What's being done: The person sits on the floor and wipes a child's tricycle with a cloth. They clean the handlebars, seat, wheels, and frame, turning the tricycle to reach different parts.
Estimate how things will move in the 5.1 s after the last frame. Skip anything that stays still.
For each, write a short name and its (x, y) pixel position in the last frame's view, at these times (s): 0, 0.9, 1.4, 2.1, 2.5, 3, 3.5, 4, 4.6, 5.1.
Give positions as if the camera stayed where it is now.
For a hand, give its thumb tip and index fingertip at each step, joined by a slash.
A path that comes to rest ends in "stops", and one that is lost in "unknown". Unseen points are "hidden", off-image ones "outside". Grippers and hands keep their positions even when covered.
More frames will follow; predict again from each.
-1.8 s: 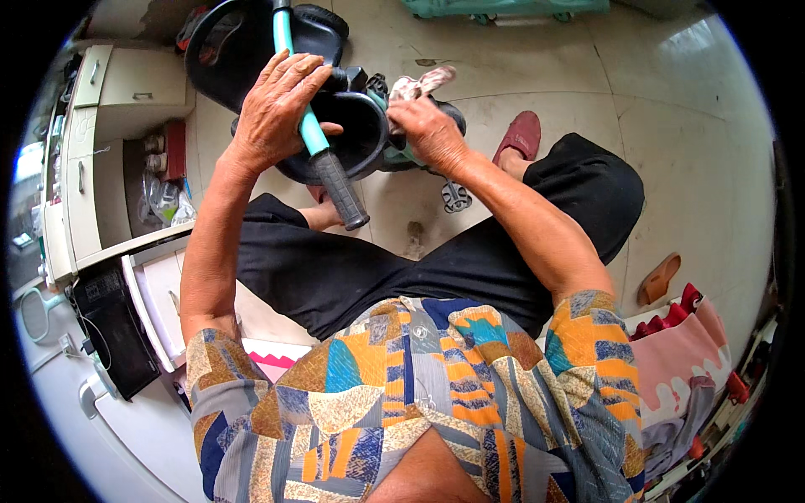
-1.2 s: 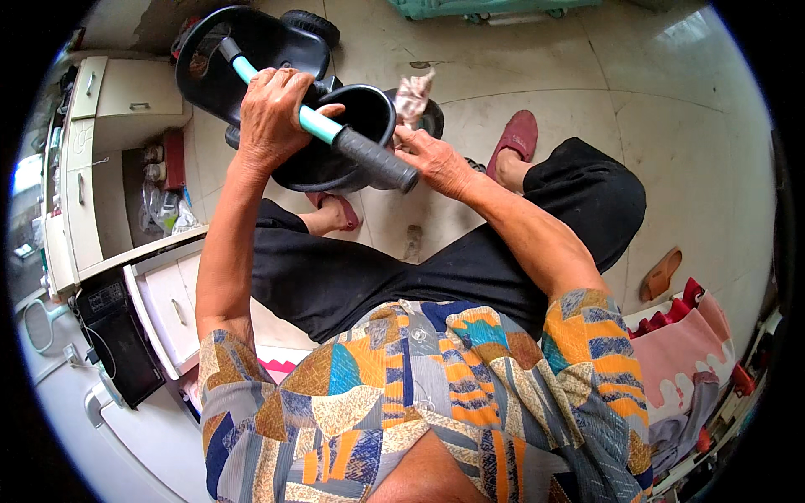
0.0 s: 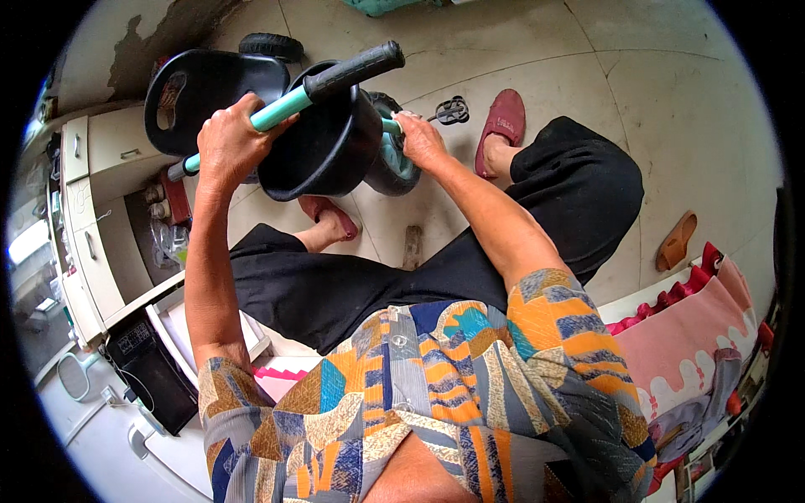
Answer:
black and teal child's tricycle: (302, 119) (294, 110) (295, 100) (290, 122) (279, 132) (284, 140) stops
pink and white patterned cloth: (400, 122) (438, 100) (435, 111) (390, 181) (339, 185) (384, 204) (326, 193) (368, 221) (352, 203) (409, 224)
left hand: (296, 116)/(264, 118) (295, 99)/(263, 106) (301, 87)/(264, 100) (255, 130)/(237, 134) (267, 127)/(240, 134) (273, 128)/(244, 142) stops
right hand: (406, 131)/(395, 118) (443, 107)/(444, 103) (429, 114)/(426, 107) (363, 206)/(365, 199) (344, 194)/(342, 191) (409, 216)/(408, 215) (328, 204)/(325, 196) (370, 225)/(364, 221) (350, 200)/(346, 198) (396, 211)/(393, 207)

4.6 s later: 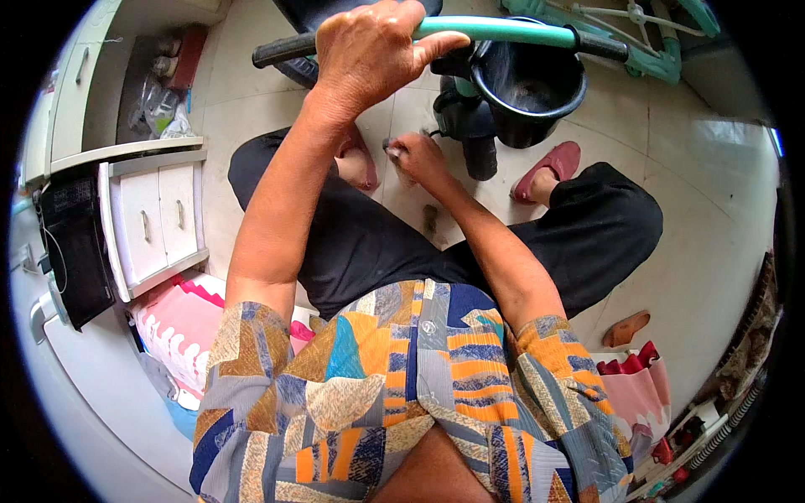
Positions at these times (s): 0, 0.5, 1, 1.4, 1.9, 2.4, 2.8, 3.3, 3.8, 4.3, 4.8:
pink and white patterned cloth: (398, 156) (432, 204) (430, 167) (453, 178) (414, 151) (401, 157) (416, 162) (421, 176) (424, 182) (393, 151) (435, 96)
left hand: (458, 51)/(399, 36) (459, 47)/(400, 34) (428, 97)/(402, 48) (453, 169)/(458, 164) (382, 136)/(385, 123) (365, 136)/(383, 123) (374, 145)/(374, 134) (409, 169)/(410, 168) (420, 161)/(415, 147) (383, 149)/(386, 137) (445, 112)/(440, 91)
right hand: (398, 153)/(393, 148) (427, 186)/(424, 181) (443, 162)/(434, 155) (456, 166)/(451, 160) (452, 176)/(448, 174) (439, 168)/(437, 144) (434, 162)/(433, 155) (436, 169)/(435, 168) (439, 162)/(442, 168) (445, 158)/(443, 152) (432, 200)/(428, 197)

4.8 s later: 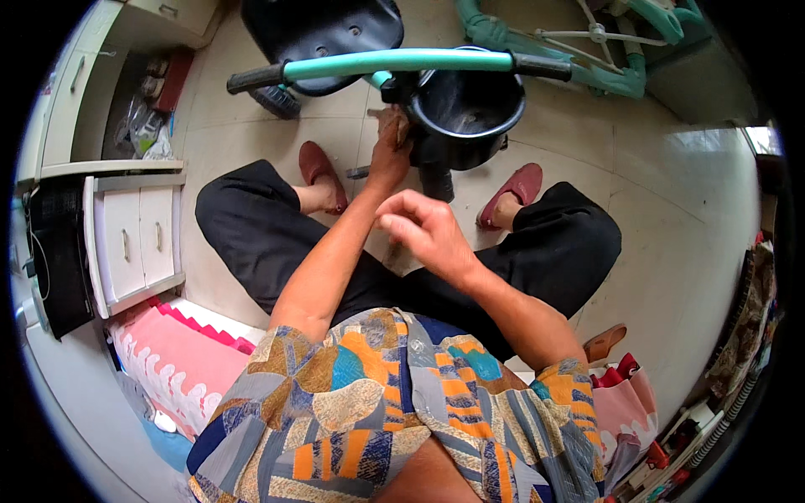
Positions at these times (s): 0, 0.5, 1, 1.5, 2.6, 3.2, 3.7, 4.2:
black and teal child's tricycle: (400, 88) (404, 89) (405, 87) (401, 85) (398, 81) (384, 80) (391, 87) (372, 115)
pink and white patterned cloth: (398, 126) (383, 122) (390, 123) (381, 126) (376, 145) (424, 151) (463, 157) (451, 96)
left hand: (406, 142)/(403, 121) (399, 139)/(402, 138) (434, 157)/(415, 125) (420, 134)/(401, 116) (423, 163)/(413, 135) (410, 147)/(399, 124) (454, 155)/(464, 139) (434, 175)/(447, 158)
right hand: (385, 223)/(382, 220) (526, 72)/(506, 45) (515, 75)/(508, 53) (511, 79)/(508, 59) (514, 76)/(508, 63) (489, 97)/(504, 88) (480, 102)/(476, 89) (449, 151)/(466, 139)

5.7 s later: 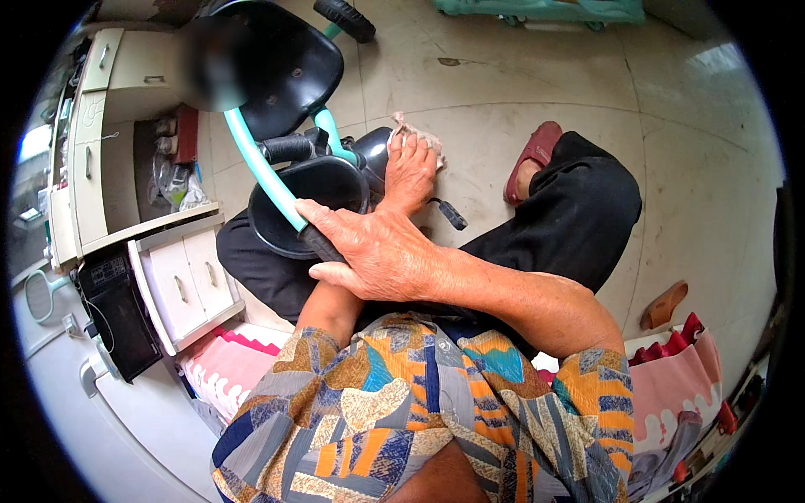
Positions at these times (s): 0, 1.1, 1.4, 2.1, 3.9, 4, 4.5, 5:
black and teal child's tricycle: (308, 146) (303, 147) (303, 147) (310, 145) (351, 128) (353, 129) (348, 123) (338, 125)
pink and white patterned cloth: (415, 133) (467, 163) (410, 137) (416, 174) (404, 120) (423, 121) (414, 129) (372, 172)
left hand: (428, 168)/(429, 151) (364, 305)/(380, 285) (243, 156)/(212, 132) (267, 132)/(245, 114) (321, 105)/(303, 78) (321, 104)/(306, 77) (316, 103)/(303, 76) (310, 100)/(298, 75)
right hand: (322, 268)/(308, 196) (465, 141)/(466, 133) (411, 129)/(412, 112) (398, 127)/(399, 124) (412, 127)/(402, 114) (424, 121)/(420, 115) (416, 157)/(406, 140) (386, 198)/(381, 190)

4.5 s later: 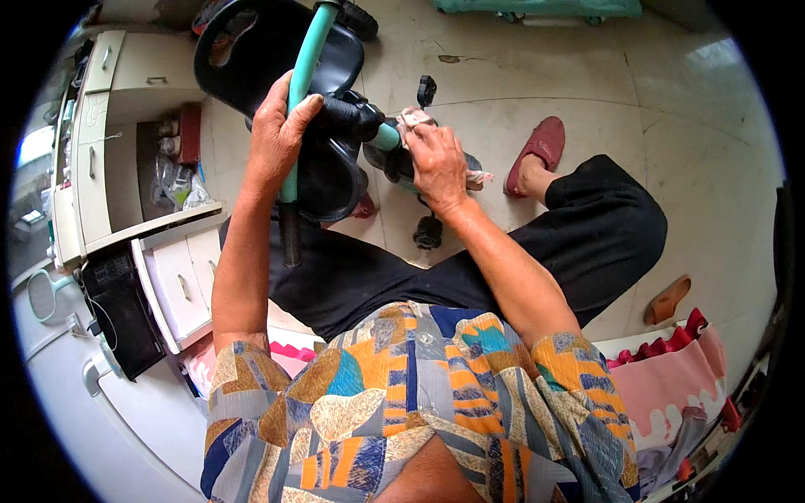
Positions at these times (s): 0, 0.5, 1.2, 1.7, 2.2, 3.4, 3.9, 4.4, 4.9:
black and teal child's tricycle: (350, 116) (341, 117) (330, 115) (329, 114) (341, 113) (308, 113) (308, 119) stops
pink and white patterned cloth: (415, 123) (375, 166) (422, 223) (423, 205) (446, 238) (405, 133) (408, 131) (412, 149) (402, 140)
left hand: (318, 96)/(305, 72) (312, 94)/(300, 71) (298, 91)/(286, 69) (293, 94)/(283, 69) (318, 84)/(307, 57) (279, 69)/(269, 72) (289, 78)/(282, 79) (291, 80)/(286, 79) (296, 78)/(287, 79)
right hand: (418, 151)/(408, 134) (388, 192)/(383, 184) (422, 212)/(421, 209) (396, 220)/(391, 216) (447, 228)/(449, 222) (415, 159)/(405, 136) (419, 139)/(407, 115) (416, 140)/(398, 124) (408, 132)/(382, 115)

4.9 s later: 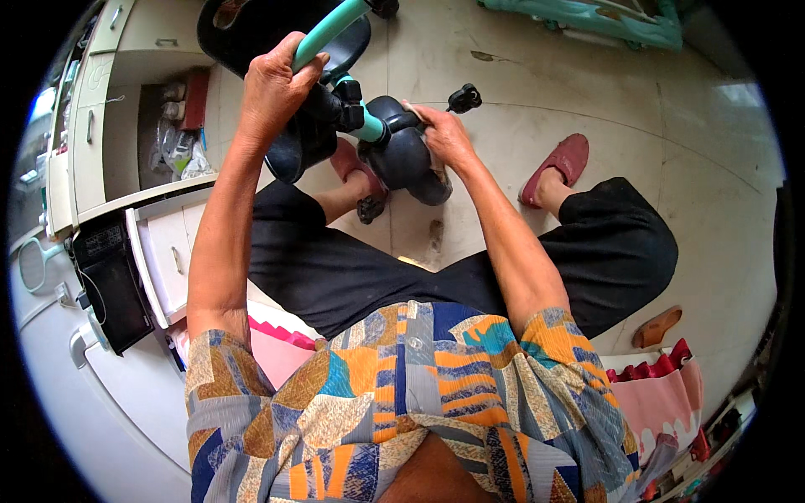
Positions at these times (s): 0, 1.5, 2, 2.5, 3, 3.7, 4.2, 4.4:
black and teal child's tricycle: (337, 111) (319, 166) (353, 169) (348, 150) (358, 152) (359, 156) stops
pink and white patterned cloth: (425, 136) (415, 80) (372, 124) (291, 114) (253, 92) (298, 143) (224, 94) (246, 94)
left hand: (326, 58)/(315, 58) (412, 198)/(406, 119) (374, 129)/(376, 74) (261, 101)/(261, 97) (258, 103)/(249, 79) (308, 134)/(313, 133) (218, 103)/(220, 82) (250, 101)/(233, 83)
right hand: (433, 128)/(408, 107) (424, 88)/(413, 77) (350, 108)/(344, 105) (343, 105)/(353, 96) (337, 143)/(343, 139) (333, 146)/(334, 147) stops

